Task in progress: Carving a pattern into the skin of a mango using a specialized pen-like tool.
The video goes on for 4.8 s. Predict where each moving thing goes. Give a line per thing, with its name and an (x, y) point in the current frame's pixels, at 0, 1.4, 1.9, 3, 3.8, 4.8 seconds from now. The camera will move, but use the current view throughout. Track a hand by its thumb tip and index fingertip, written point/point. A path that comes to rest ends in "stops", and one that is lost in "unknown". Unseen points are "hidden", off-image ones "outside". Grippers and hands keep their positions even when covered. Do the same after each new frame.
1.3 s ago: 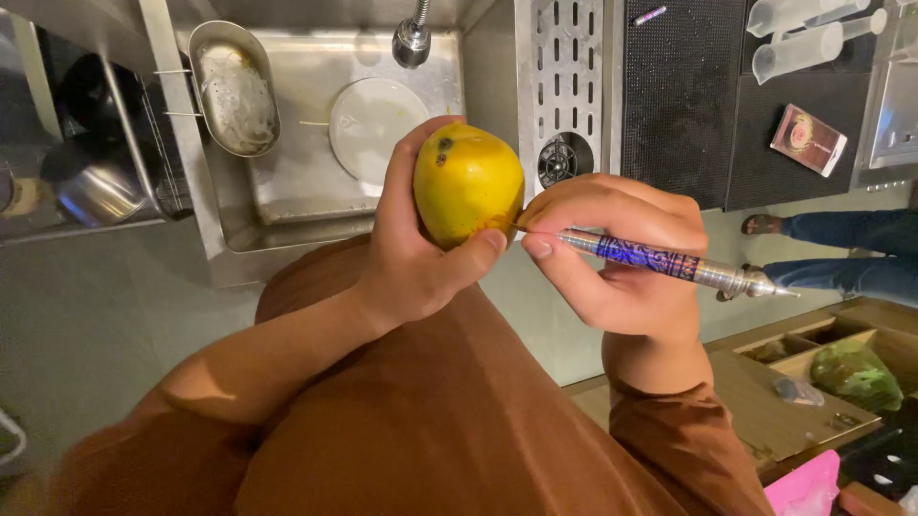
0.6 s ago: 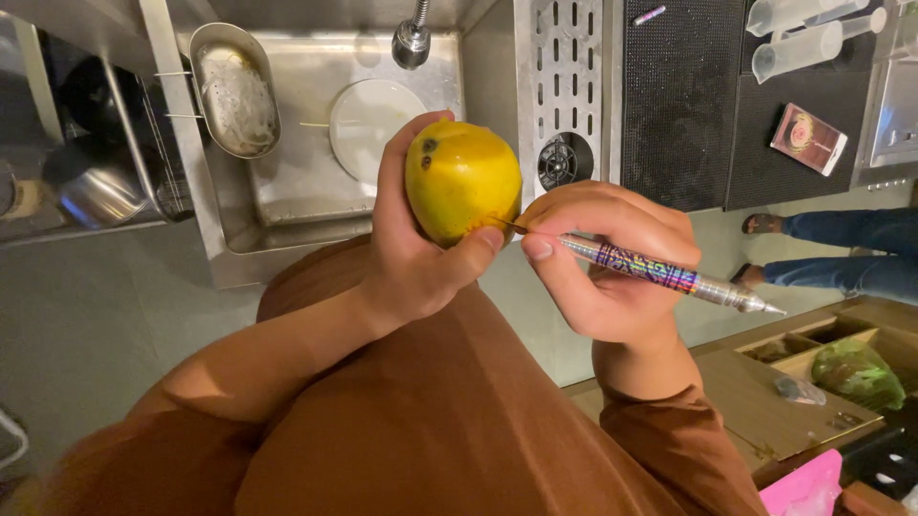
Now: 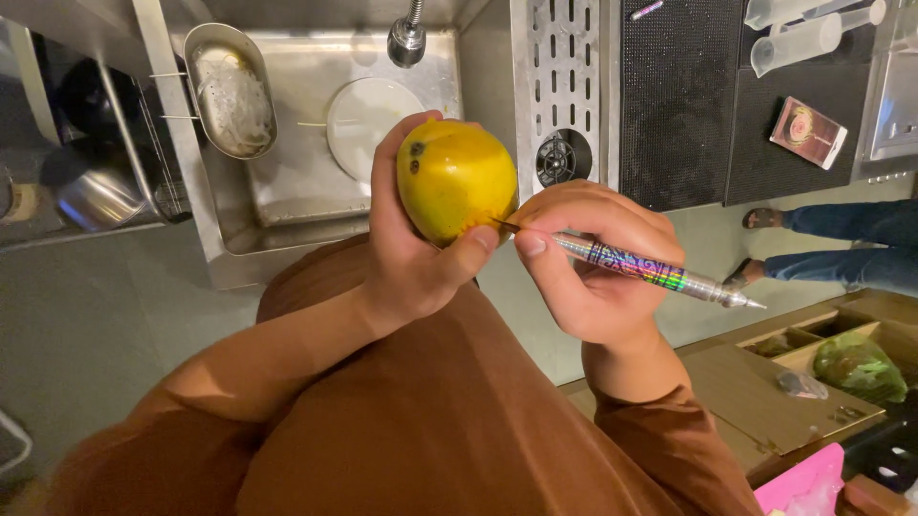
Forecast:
yellow mango: (456, 182) (463, 184) (440, 168) (496, 191) (496, 182) (492, 191)
silver and purple pen-like carving knife: (634, 265) (637, 237) (640, 229) (645, 253) (646, 243) (653, 245)
left hand: (487, 233)/(428, 129) (480, 248)/(435, 128) (444, 216)/(405, 110) (454, 199)/(505, 132) (481, 195)/(484, 124) (484, 244)/(473, 111)
right hand: (525, 228)/(537, 223) (559, 239)/(559, 237) (623, 228)/(602, 222) (630, 227)/(618, 216) (631, 219)/(620, 209) (634, 222)/(628, 209)

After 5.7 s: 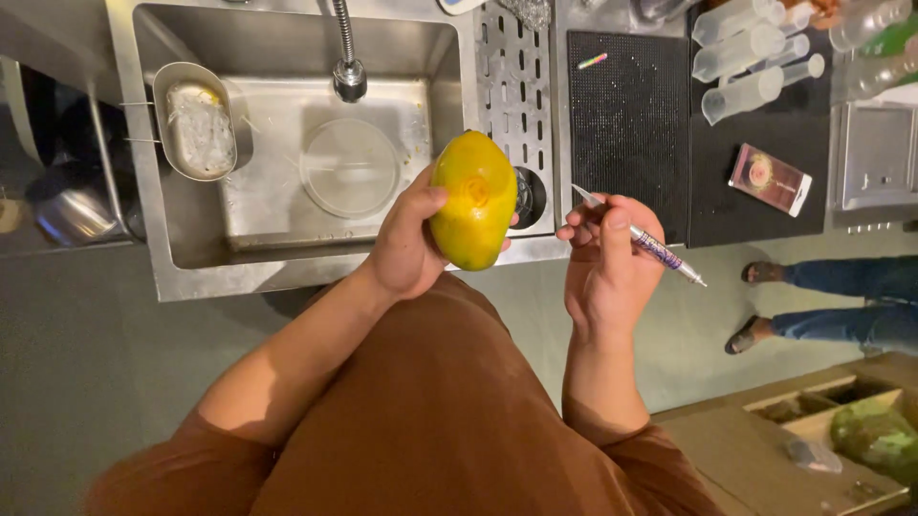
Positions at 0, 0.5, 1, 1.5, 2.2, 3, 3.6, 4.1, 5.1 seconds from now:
yellow mango: (473, 199) (482, 175) (487, 161) (475, 161) (476, 163) (488, 167) (482, 162) (460, 132) (467, 150)
silver and purple pen-like carving knife: (643, 238) (664, 196) (653, 216) (631, 243) (622, 249) (621, 244) (624, 222) (632, 214) (604, 213)
left hand: (442, 193)/(481, 153) (461, 189)/(461, 115) (473, 190)/(464, 115) (481, 205)/(432, 113) (479, 211)/(436, 106) (469, 196)/(469, 102) (453, 166)/(475, 115) (403, 126)/(457, 102) (420, 158)/(469, 114)
right hand: (622, 216)/(616, 201) (633, 176)/(626, 162) (591, 208)/(602, 186) (550, 201)/(582, 197) (540, 215)/(570, 209) (541, 210)/(568, 205) (553, 195)/(574, 192) (567, 184)/(582, 178) (516, 194)/(533, 170)

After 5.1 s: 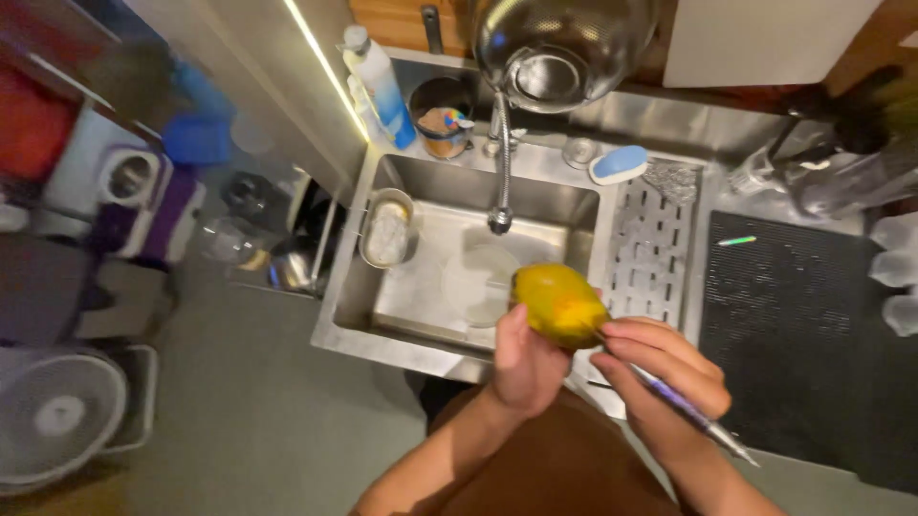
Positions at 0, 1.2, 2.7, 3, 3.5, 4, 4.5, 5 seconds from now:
yellow mango: (561, 305) (574, 312) (565, 312) (564, 314) (569, 315) (568, 313) (569, 318) (572, 322)
silver and purple pen-like carving knife: (677, 400) (680, 412) (671, 415) stops
left hand: (519, 302)/(568, 277) (539, 308)/(560, 269) (534, 324)/(543, 267) (533, 327)/(545, 268) (536, 321)/(548, 269) (537, 320)/(549, 269) (536, 316)/(554, 272) (534, 315)/(549, 276)
right hand: (595, 357)/(613, 342) (612, 365)/(632, 360) stops

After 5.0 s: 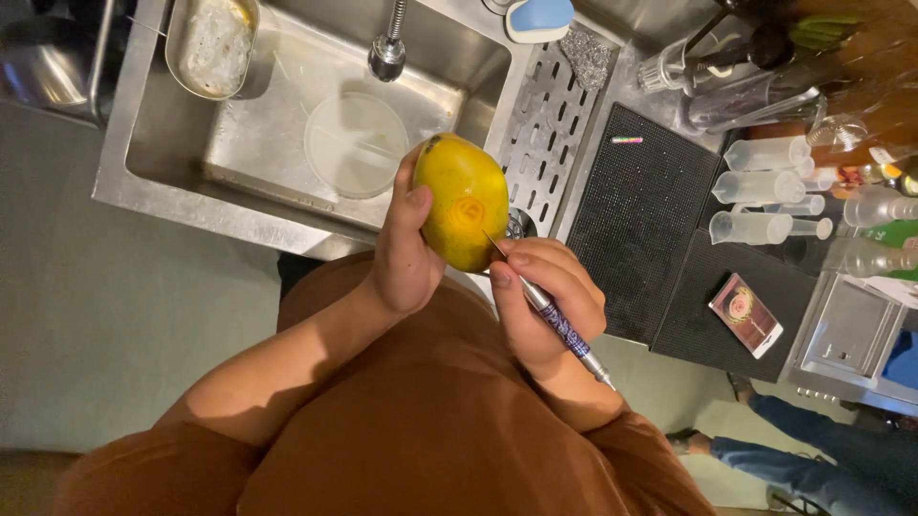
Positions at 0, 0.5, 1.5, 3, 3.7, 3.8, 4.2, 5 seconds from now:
yellow mango: (460, 201) (456, 187) (444, 183) (441, 172) (434, 184) stops
silver and purple pen-like carving knife: (552, 314) (546, 314) (537, 309) (570, 271) (557, 303) (553, 309) stops
left hand: (416, 187)/(441, 140) (418, 199)/(434, 128) (432, 220)/(416, 133) (416, 186)/(418, 118) (410, 210)/(406, 124) (413, 208)/(404, 122) (414, 211)/(400, 124) (417, 228)/(391, 133)
right hand: (495, 261)/(516, 255) (489, 260)/(510, 255) (482, 255)/(509, 251) (508, 229)/(520, 216) (487, 247)/(511, 242) stops

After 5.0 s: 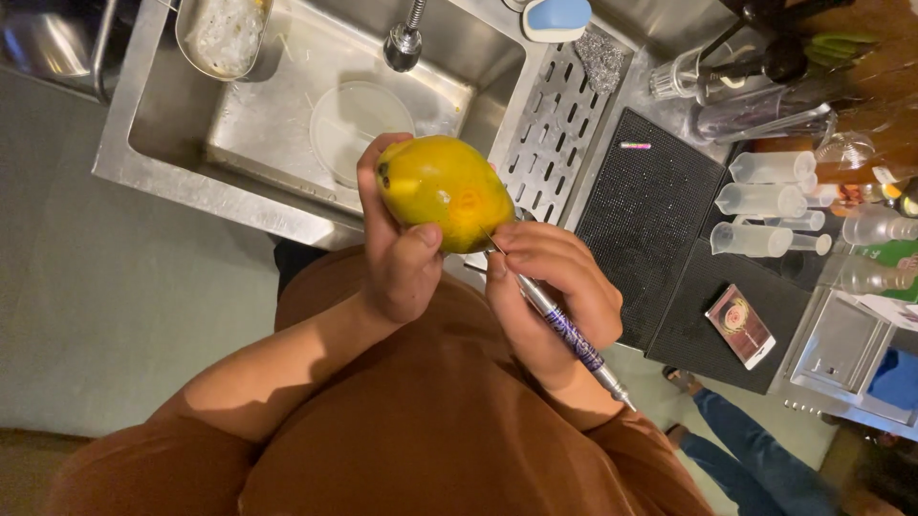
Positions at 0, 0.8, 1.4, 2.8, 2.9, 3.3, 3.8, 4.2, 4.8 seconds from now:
left hand: (428, 233)/(406, 136) (423, 208)/(429, 134) (424, 206)/(421, 133) (429, 202)/(424, 139) (427, 200)/(425, 139) (425, 198)/(425, 133) (426, 197)/(424, 132) (425, 196)/(426, 138) (419, 187)/(429, 130)

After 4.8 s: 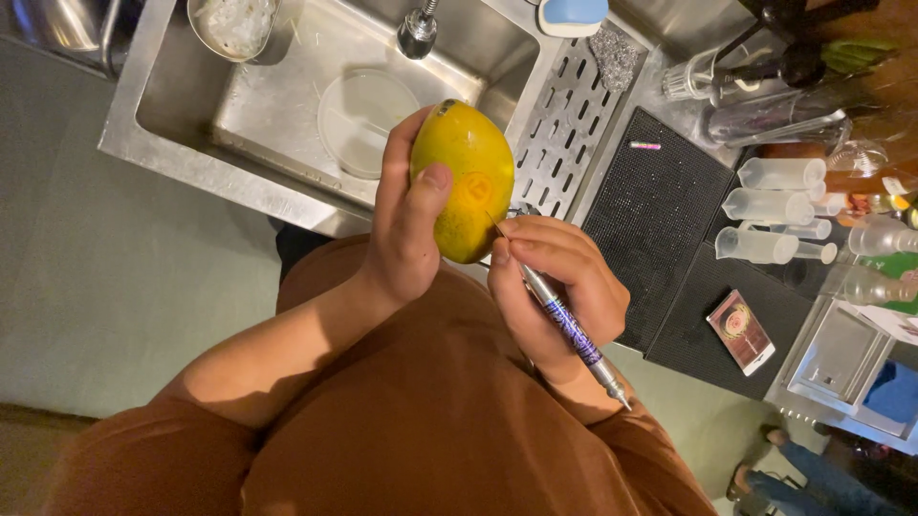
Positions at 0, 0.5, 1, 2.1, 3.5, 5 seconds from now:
yellow mango: (463, 179) (467, 181) (464, 179) (455, 177) (472, 191) (482, 202)
silver and purple pen-like carving knife: (562, 315) (570, 318) (574, 318) (574, 316) (607, 325) (622, 332)
left hand: (433, 170)/(445, 113) (434, 165)/(457, 116) (433, 173)/(446, 113) (426, 181)/(427, 116) (432, 171)/(462, 122) (443, 173)/(482, 132)
right hand: (499, 240)/(525, 244) (503, 240)/(525, 247) (503, 242)/(525, 247) (500, 240)/(525, 242) (512, 258)/(531, 252) (515, 269)/(531, 269)

